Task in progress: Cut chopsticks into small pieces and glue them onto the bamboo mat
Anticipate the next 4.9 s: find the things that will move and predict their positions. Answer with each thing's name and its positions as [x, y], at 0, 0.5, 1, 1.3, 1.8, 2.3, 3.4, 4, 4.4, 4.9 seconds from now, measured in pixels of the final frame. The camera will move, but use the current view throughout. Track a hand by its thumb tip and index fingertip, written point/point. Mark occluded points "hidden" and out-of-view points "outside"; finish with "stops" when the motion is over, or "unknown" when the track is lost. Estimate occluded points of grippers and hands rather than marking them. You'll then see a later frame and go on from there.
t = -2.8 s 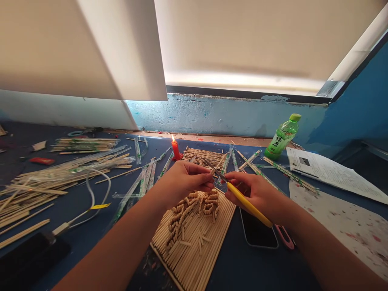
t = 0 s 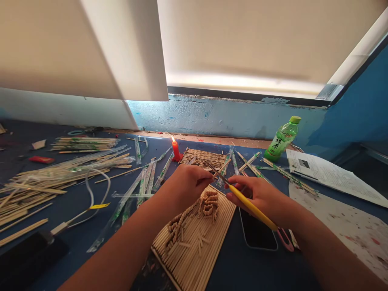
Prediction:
left hand: [214, 181]/[216, 187] [214, 180]/[215, 189] [215, 185]/[221, 183] [220, 176]/[224, 180] [220, 175]/[222, 181] [218, 171]/[220, 176] [221, 173]/[221, 178] [219, 176]/[221, 182] [217, 177]/[220, 182] [213, 176]/[217, 183]
right hand: [226, 197]/[228, 195] [232, 199]/[225, 191] [231, 199]/[225, 193] [233, 200]/[225, 193] [233, 200]/[226, 194] [224, 197]/[221, 187] [222, 199]/[223, 195] [224, 200]/[225, 195] [227, 198]/[225, 195] [223, 201]/[225, 195]

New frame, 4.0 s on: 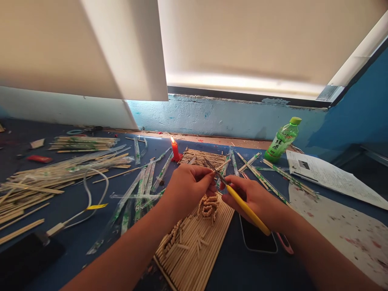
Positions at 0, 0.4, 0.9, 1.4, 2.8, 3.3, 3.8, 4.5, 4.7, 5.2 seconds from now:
scissors with yellow and red handles: [234, 192] [233, 193] [231, 193] [232, 195] [258, 173] [252, 177] [259, 172] stops
short bamboo chopstick piece: [219, 168] [219, 168] [218, 168] [218, 169] [218, 162] [217, 163] [218, 166] [222, 171] [228, 177] [228, 181]
left hand: [219, 176]/[221, 183] [217, 178]/[220, 183] [213, 176]/[217, 184] [212, 176]/[214, 184] [216, 170]/[218, 174] [216, 170]/[218, 173] [219, 173]/[218, 176] [221, 177]/[220, 180] [223, 182]/[225, 184] [224, 184]/[221, 188]
right hand: [224, 201]/[225, 196] [227, 199]/[225, 196] [223, 202]/[225, 197] [227, 199]/[226, 198] [251, 176]/[251, 167] [250, 173]/[248, 169] [222, 203]/[221, 204] [223, 200]/[228, 197] [231, 180]/[226, 174] [233, 181]/[227, 179]

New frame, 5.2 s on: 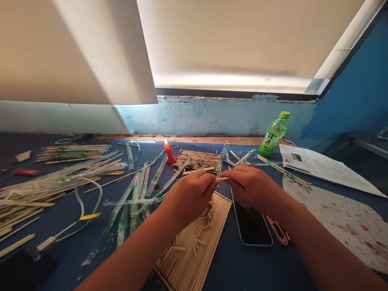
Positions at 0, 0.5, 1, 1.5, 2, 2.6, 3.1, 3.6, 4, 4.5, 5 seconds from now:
scissors with yellow and red handles: [245, 166] [245, 166] hidden hidden hidden hidden [242, 171] [237, 168] [231, 186] [229, 188] [228, 190]
short bamboo chopstick piece: [221, 179] [222, 177] [221, 182] [220, 187] [220, 187] [226, 179] [225, 174] [205, 160] [205, 160] [210, 166] [211, 167]
left hand: [217, 183]/[215, 187] [213, 174]/[214, 186] [218, 177]/[223, 195] [222, 179]/[228, 203] [223, 179]/[232, 201] [225, 184]/[229, 200] [219, 181]/[223, 193] [202, 169]/[208, 176] [200, 168]/[205, 175] [203, 176]/[208, 182] [200, 178]/[206, 184]
right hand: [226, 180]/[220, 178] [224, 175]/[227, 188] [225, 180]/[226, 181] [221, 183]/[220, 182] [221, 181]/[222, 182] [233, 166]/[228, 165] [253, 181]/[248, 172] [227, 190]/[224, 162] [220, 199]/[217, 181] unknown

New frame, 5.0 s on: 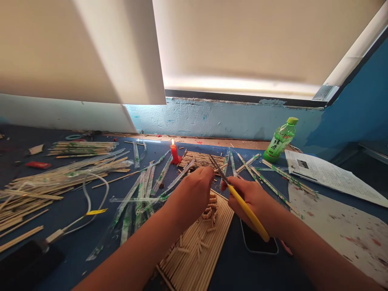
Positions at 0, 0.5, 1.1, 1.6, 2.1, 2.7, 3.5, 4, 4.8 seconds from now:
left hand: [206, 180]/[212, 187] [213, 169]/[216, 181] [213, 174]/[219, 178] [217, 172]/[219, 175] [221, 174]/[220, 182] [218, 172]/[216, 180] [216, 176]/[218, 179] [213, 176]/[217, 176] [213, 175]/[217, 175]
right hand: [229, 199]/[225, 197] [229, 198]/[226, 195] [227, 197]/[230, 197] [226, 196]/[226, 197] [221, 197]/[222, 195] [221, 197]/[227, 199] [222, 195]/[227, 199] [219, 194]/[224, 200] [218, 196]/[224, 201]

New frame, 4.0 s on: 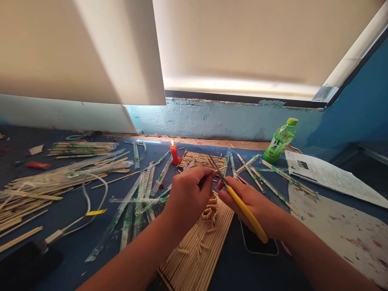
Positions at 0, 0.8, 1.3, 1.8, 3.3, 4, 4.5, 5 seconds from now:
scissors with yellow and red handles: [234, 195] [235, 194] [235, 194] [235, 194] [242, 182] [258, 177] [262, 172] [262, 172]
short bamboo chopstick piece: [218, 171] [217, 169] [217, 170] [218, 170] [214, 168] [215, 173] [221, 180] [225, 179]
left hand: [213, 176]/[217, 177] [213, 176]/[217, 176] [214, 177]/[217, 177] [215, 177]/[218, 178] [216, 170]/[215, 178] [214, 177]/[212, 184] [219, 182]/[221, 186] [221, 182]/[213, 196]
right hand: [219, 195]/[224, 200] [218, 197]/[224, 201] [219, 195]/[223, 200] [219, 196]/[223, 199] [229, 181]/[231, 176] [255, 176]/[258, 165] [228, 184]/[223, 182] [227, 181]/[232, 190]

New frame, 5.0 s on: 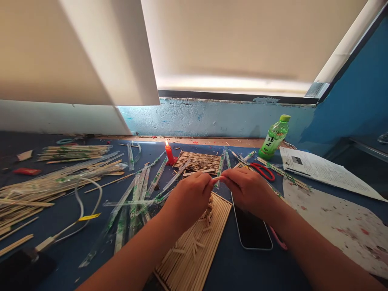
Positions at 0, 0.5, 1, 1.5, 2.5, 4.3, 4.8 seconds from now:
short bamboo chopstick piece: [219, 178] [219, 191] [215, 176] [216, 177] [215, 179] [225, 181] [214, 176]
left hand: [215, 181]/[207, 195] [223, 184]/[218, 209] [216, 170]/[216, 190] [216, 174]/[218, 190] [219, 176]/[209, 196] [218, 177]/[222, 182] [216, 176]/[219, 185]
right hand: [221, 180]/[226, 189] [219, 200]/[226, 205] [214, 192]/[215, 175] [219, 186]/[213, 173] [219, 187]/[212, 171] [250, 173]/[256, 166] [244, 171]/[244, 155]

